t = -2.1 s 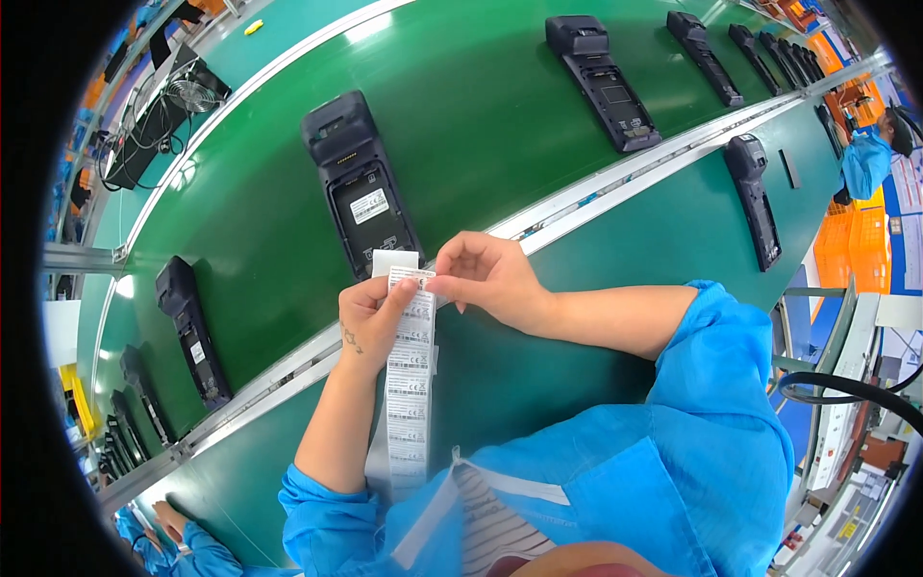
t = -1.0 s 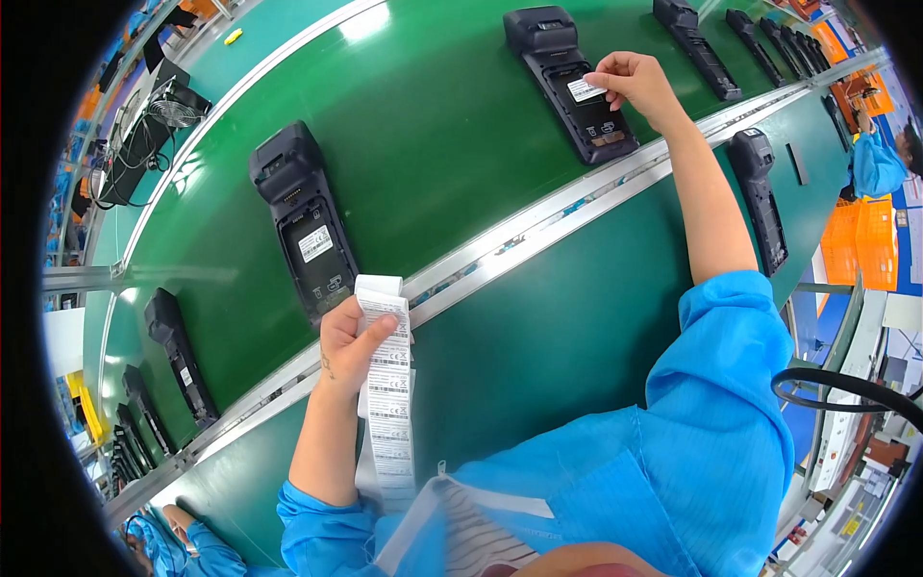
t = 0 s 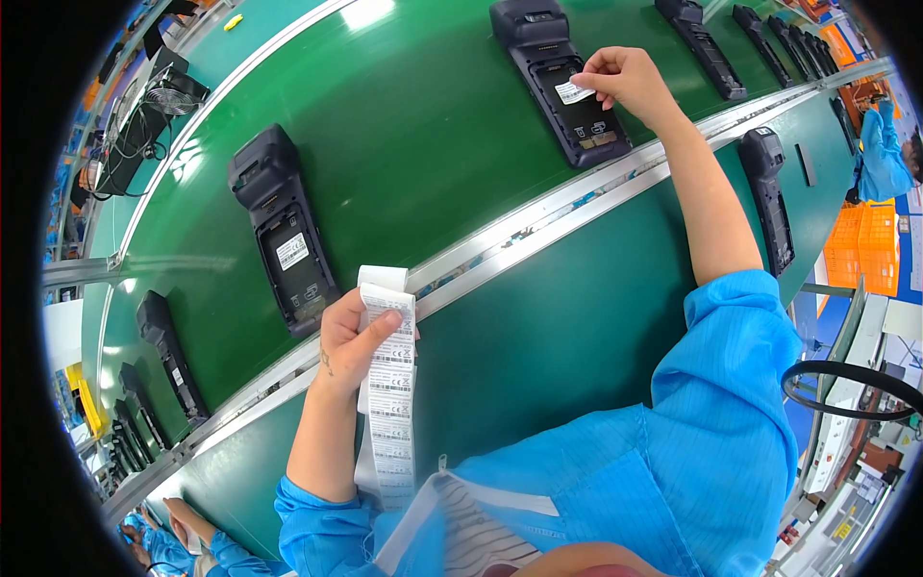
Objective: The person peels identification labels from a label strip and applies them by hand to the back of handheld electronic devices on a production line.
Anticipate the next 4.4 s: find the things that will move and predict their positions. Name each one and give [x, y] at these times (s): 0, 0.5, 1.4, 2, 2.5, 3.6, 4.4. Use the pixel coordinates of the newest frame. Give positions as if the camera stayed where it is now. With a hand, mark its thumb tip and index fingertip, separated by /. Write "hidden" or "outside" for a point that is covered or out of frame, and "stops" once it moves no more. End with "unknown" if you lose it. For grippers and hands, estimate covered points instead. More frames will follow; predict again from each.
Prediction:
long white label strip: [389, 381] [398, 397] [425, 384] [454, 375] [465, 352] [496, 333] [525, 345]
white barcode label: [574, 91] [561, 105] stops
left hand: [398, 312]/[403, 299] [428, 330]/[438, 309] [454, 312]/[460, 285] [479, 286]/[484, 270] [475, 267]/[482, 253] [516, 251]/[518, 242] [557, 243]/[560, 216]
right hand: [577, 78]/[586, 80] [458, 162]/[473, 148] [441, 262]/[456, 261] [448, 244]/[458, 243] [465, 198]/[466, 192] [561, 85]/[572, 88] [582, 84]/[601, 86]

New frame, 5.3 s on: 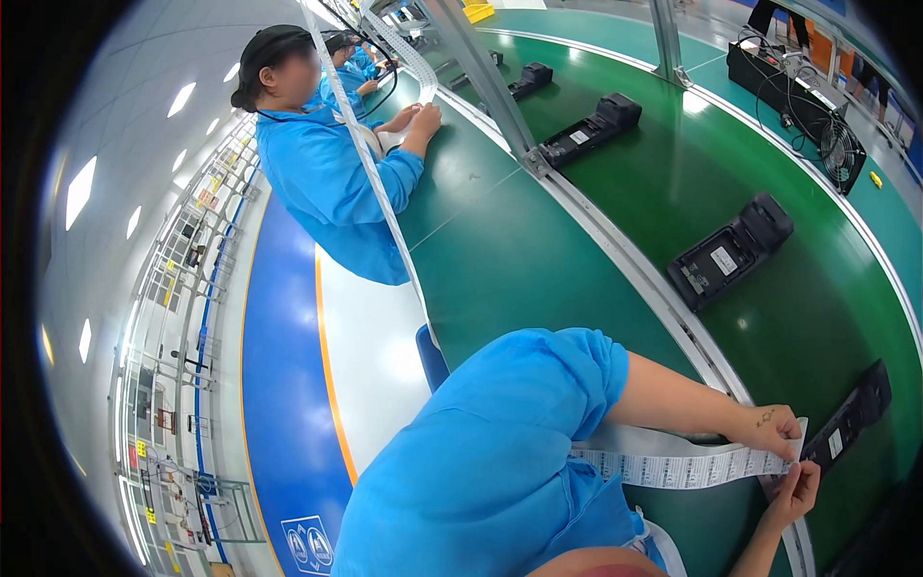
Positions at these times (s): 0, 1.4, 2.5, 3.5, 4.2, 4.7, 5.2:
long white label strip: [689, 470] [697, 471] [218, 302] [289, 350] [596, 380] [698, 446] [722, 469]
left hand: [786, 461]/[780, 460] [786, 465]/[780, 454] [118, 234]/[124, 220] [203, 260]/[222, 259] [734, 347]/[739, 339] [808, 430]/[790, 438] [809, 463]/[805, 460]
right hand: [800, 466]/[794, 470] [797, 462]/[792, 475] [784, 445]/[781, 448] [774, 332]/[778, 354] [778, 464]/[776, 473] [806, 461]/[805, 457] [820, 463]/[821, 463]

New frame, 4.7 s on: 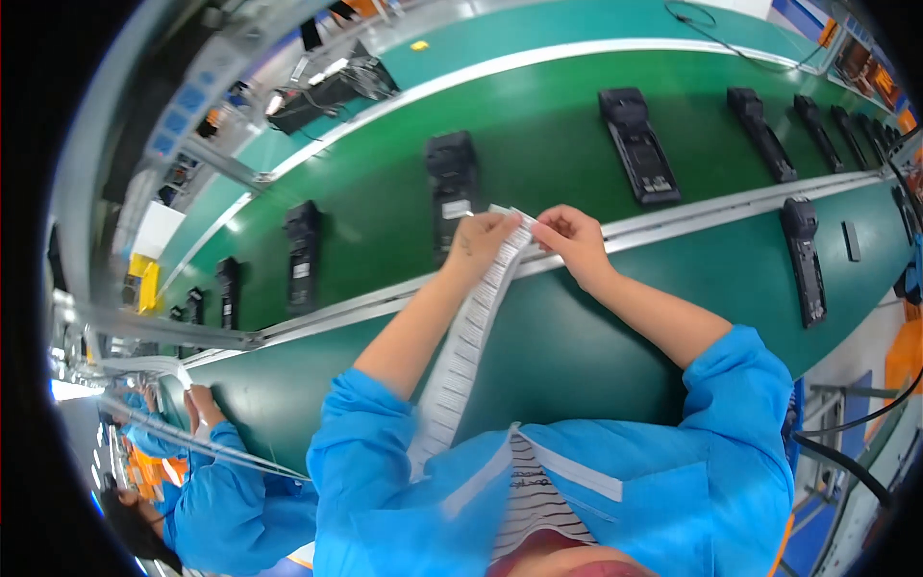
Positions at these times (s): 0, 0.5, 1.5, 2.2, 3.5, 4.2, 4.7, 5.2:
long white label strip: [469, 329] [504, 312] [523, 289] [536, 290] [557, 295] [561, 296] [570, 293] hidden
white barcode label: [522, 221] [542, 202] [626, 161] [625, 169] [603, 162] stops
left hand: [517, 220]/[519, 239] [549, 224]/[551, 226] [557, 228]/[563, 230] [579, 240]/[584, 236] [604, 248]/[609, 241] [606, 233]/[609, 227] [626, 246]/[629, 243] unknown
right hand: [537, 229]/[538, 228] [561, 211]/[564, 208] [630, 152]/[636, 154] [639, 159]/[657, 156] [594, 221]/[601, 224] [610, 171]/[610, 173] stops

